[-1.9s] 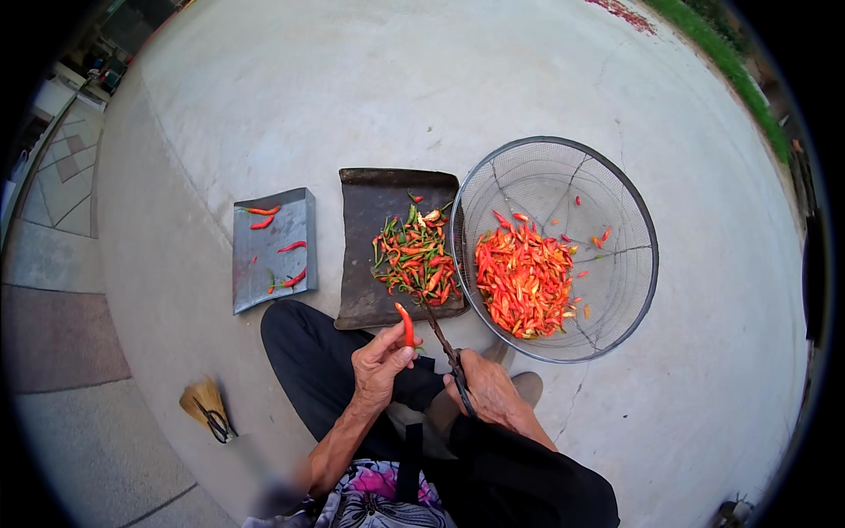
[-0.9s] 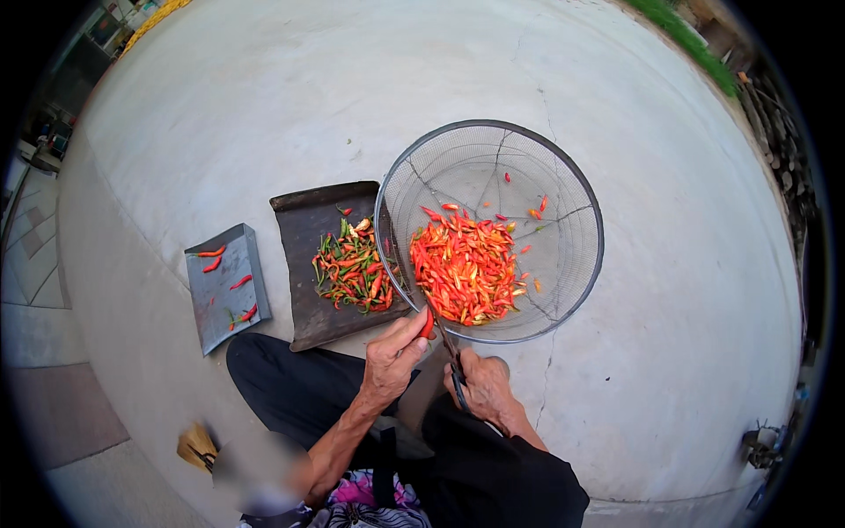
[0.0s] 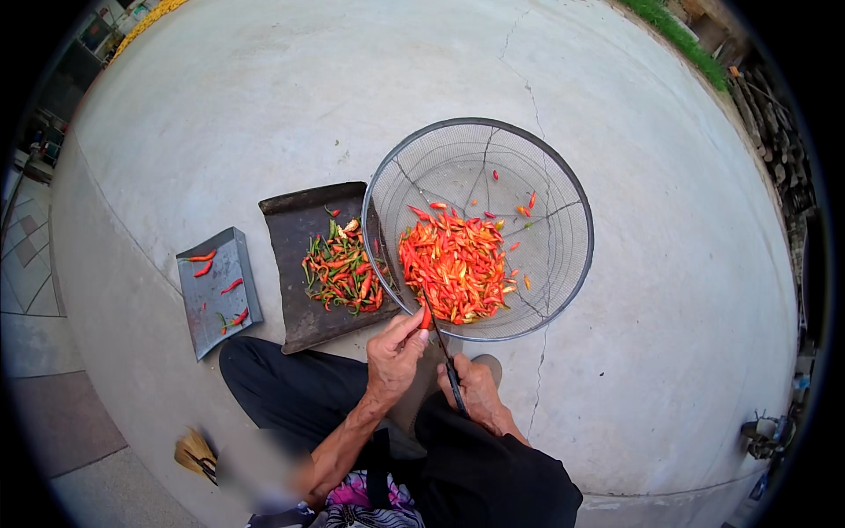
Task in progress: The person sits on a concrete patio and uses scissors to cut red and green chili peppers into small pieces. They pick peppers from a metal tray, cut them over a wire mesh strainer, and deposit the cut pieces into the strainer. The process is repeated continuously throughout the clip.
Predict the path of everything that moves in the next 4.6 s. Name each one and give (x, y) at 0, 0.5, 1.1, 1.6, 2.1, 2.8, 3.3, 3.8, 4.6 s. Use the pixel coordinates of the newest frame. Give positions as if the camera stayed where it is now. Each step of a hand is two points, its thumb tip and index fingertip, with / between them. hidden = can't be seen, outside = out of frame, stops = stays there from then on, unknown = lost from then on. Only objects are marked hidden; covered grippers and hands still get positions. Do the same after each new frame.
dark metal scissors: (446, 359) (441, 358) (443, 356) (445, 356) (441, 359) (449, 357) (476, 331) (465, 330) (453, 338)
orange-red chili pepper: (426, 317) (424, 317) (423, 313) (426, 314) (426, 317) (431, 314) (343, 279) hidden hidden
short red chili pepper: (203, 271) (203, 271) (203, 271) (203, 271) (203, 271) (203, 271) (203, 271) (199, 276) (225, 282)
left hand: (425, 332)/(426, 310) (425, 330)/(422, 310) (424, 326)/(421, 310) (427, 324)/(425, 313) (426, 325)/(424, 315) (429, 320)/(429, 315) (343, 288)/(336, 281) (219, 281)/(211, 270) (216, 278)/(215, 275)
right hand: (437, 372)/(454, 374) (432, 373)/(449, 368) (435, 373)/(450, 368) (434, 372)/(450, 371) (432, 373)/(449, 371) (444, 372)/(458, 375) (465, 351)/(466, 367) (456, 357)/(465, 371) (447, 368)/(459, 375)

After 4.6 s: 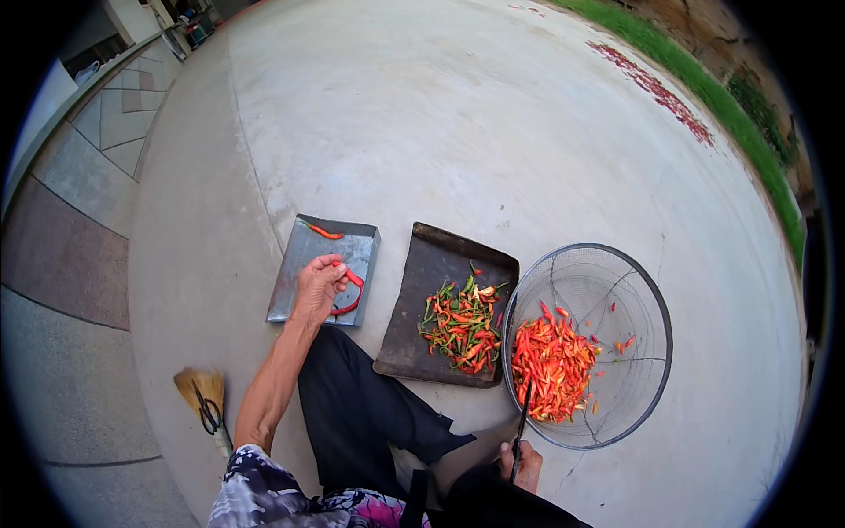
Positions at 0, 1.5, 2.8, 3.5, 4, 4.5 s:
dark metal scissors: (520, 426) (461, 416) (531, 430) (518, 433) stops
short red chili pepper: (351, 276) (446, 385) (548, 408) (539, 407) (531, 411) (530, 410)
left hand: (342, 265)/(340, 261) (439, 391)/(438, 378) (537, 409)/(539, 392) (528, 412)/(530, 399) (520, 410)/(521, 399) (518, 415)/(520, 402)
right hand: (503, 449)/(508, 458) (458, 439)/(476, 435) (515, 443)/(525, 445) (504, 447)/(518, 451) (502, 451)/(518, 451) (500, 453)/(519, 453)

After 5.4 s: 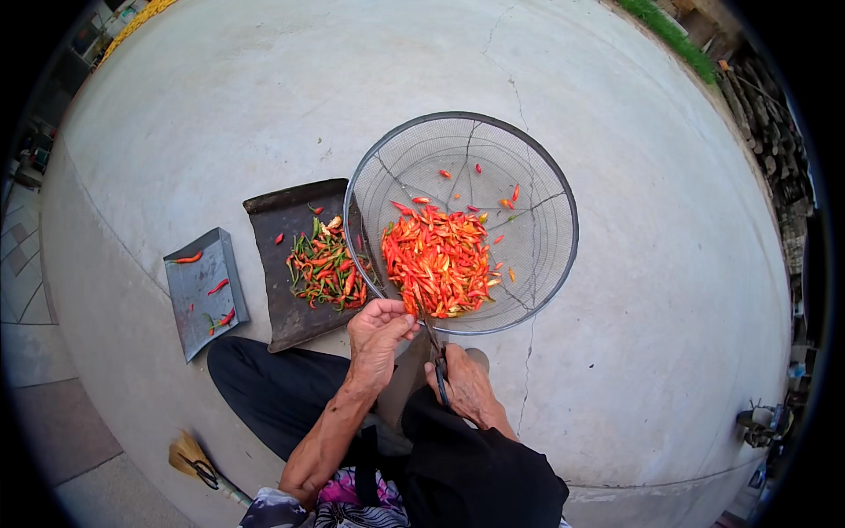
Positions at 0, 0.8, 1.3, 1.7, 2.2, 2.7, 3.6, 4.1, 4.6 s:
dark metal scissors: (437, 351) (443, 348) (440, 353) (470, 331) (486, 321) (461, 330) (352, 352) (362, 347) (368, 344)
short red chili pepper: (411, 310) (418, 312) (421, 311) (361, 278) hidden hidden hidden hidden hidden
slender orange chili pepper: (188, 259) (188, 259) (188, 259) (188, 259) (188, 259) (216, 283) (309, 347) (325, 334) (330, 327)
left hand: (409, 316)/(408, 306) (411, 311)/(410, 304) (420, 308)/(420, 305) (354, 284)/(357, 281) (203, 280)/(197, 267) (201, 284)/(198, 279) (310, 341)/(310, 335) (331, 350)/(333, 344) (336, 346)/(338, 335)
right hand: (428, 367)/(448, 363) (430, 366)/(443, 368) (427, 368)/(444, 366) (457, 350)/(462, 359) (478, 340)/(482, 353) (454, 353)/(467, 368) (367, 377)/(379, 358) (372, 368)/(386, 355) (374, 369)/(391, 353)

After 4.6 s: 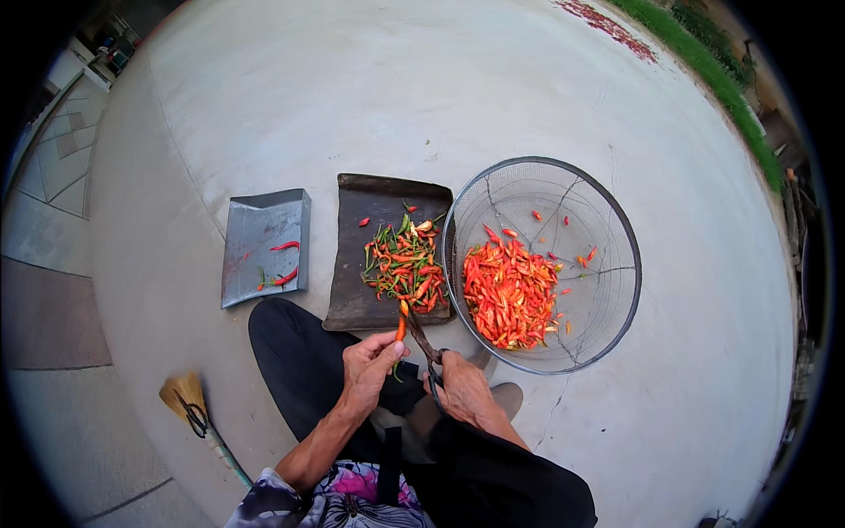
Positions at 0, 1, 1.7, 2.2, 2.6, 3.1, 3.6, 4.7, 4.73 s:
dark metal scissors: (428, 351) (486, 371) (484, 378) (482, 376) (486, 375) (483, 378) stops
slender orange chili pepper: (401, 325) (484, 333) stops
left hand: (401, 345)/(404, 334) (478, 352)/(482, 333) (471, 358)/(479, 333) (477, 358)/(483, 330) (475, 356)/(481, 332) (480, 356)/(485, 338) (479, 354)/(483, 339) (478, 345)/(479, 338) (479, 345)/(479, 338)
right hand: (427, 376)/(446, 366) (472, 383)/(487, 382) (471, 387)/(485, 388) (469, 388)/(484, 388) (472, 390)/(485, 392) stops

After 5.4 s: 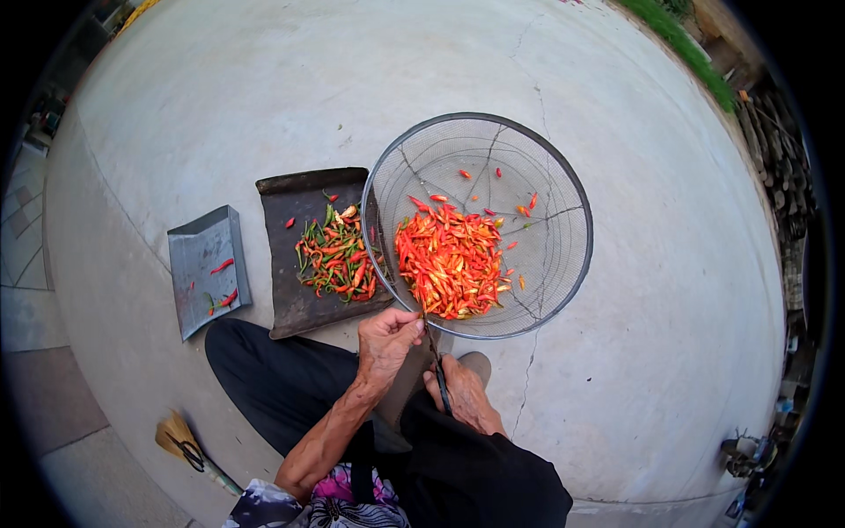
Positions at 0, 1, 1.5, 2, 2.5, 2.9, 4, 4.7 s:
dark metal scissors: (437, 360) (480, 315) (482, 312) (513, 304) (500, 316) (492, 339) (434, 341) (449, 344)
long curved red chili pepper: (236, 285) (236, 285) (236, 285) (236, 285) (243, 266) (218, 257) (388, 354) (399, 353)
left hand: (421, 322)/(422, 318) (391, 294)/(376, 280) (409, 291)/(399, 278) (270, 274)/(269, 275) (249, 278)/(248, 275) (229, 267)/(228, 260) (385, 360)/(405, 350) (397, 359)/(415, 352)
right hand: (427, 375)/(444, 371) (492, 330)/(514, 325) (481, 317)/(500, 311) (513, 320)/(534, 320) (497, 339)/(513, 353) (483, 362)/(498, 378) (435, 371)/(456, 357) (443, 370)/(460, 360)

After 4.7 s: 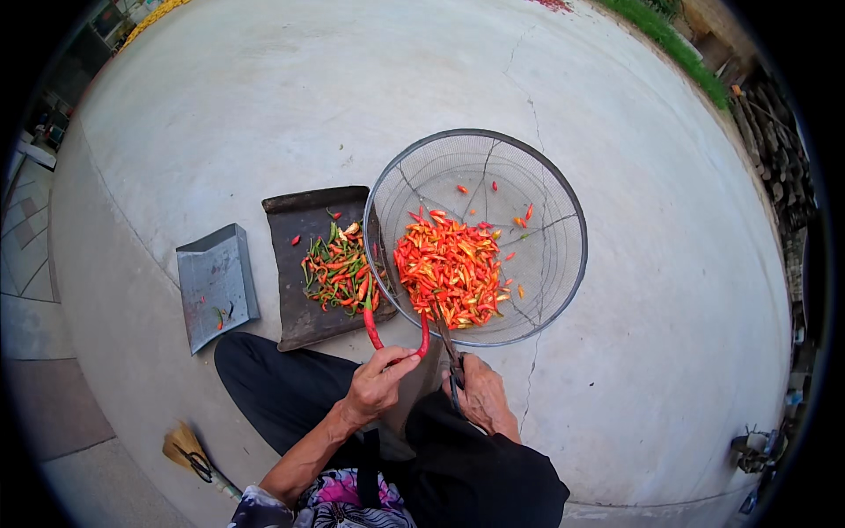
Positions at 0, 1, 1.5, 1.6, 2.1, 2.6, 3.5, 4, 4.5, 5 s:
dark metal scissors: (450, 352) (447, 367) (444, 365) (444, 365) (443, 372) (445, 359) stops
long curved red chili pepper: (400, 359) (399, 353) (399, 354) (400, 352) (395, 348) (393, 341) (386, 339) (393, 344) stops
left hand: (399, 367)/(417, 359) (396, 363)/(414, 353) (399, 364)/(415, 356) (399, 362)/(417, 353) (399, 357)/(415, 347) (401, 348)/(414, 338) (394, 349)/(397, 338) (413, 345)/(413, 338) (413, 339)/(413, 329) (417, 340)/(416, 329)
right hand: (445, 377)/(461, 368) (439, 387)/(459, 383) (439, 387)/(459, 383) (439, 385)/(458, 385) (435, 388)/(452, 386) (437, 384)/(446, 387) (436, 380)/(453, 379) stops

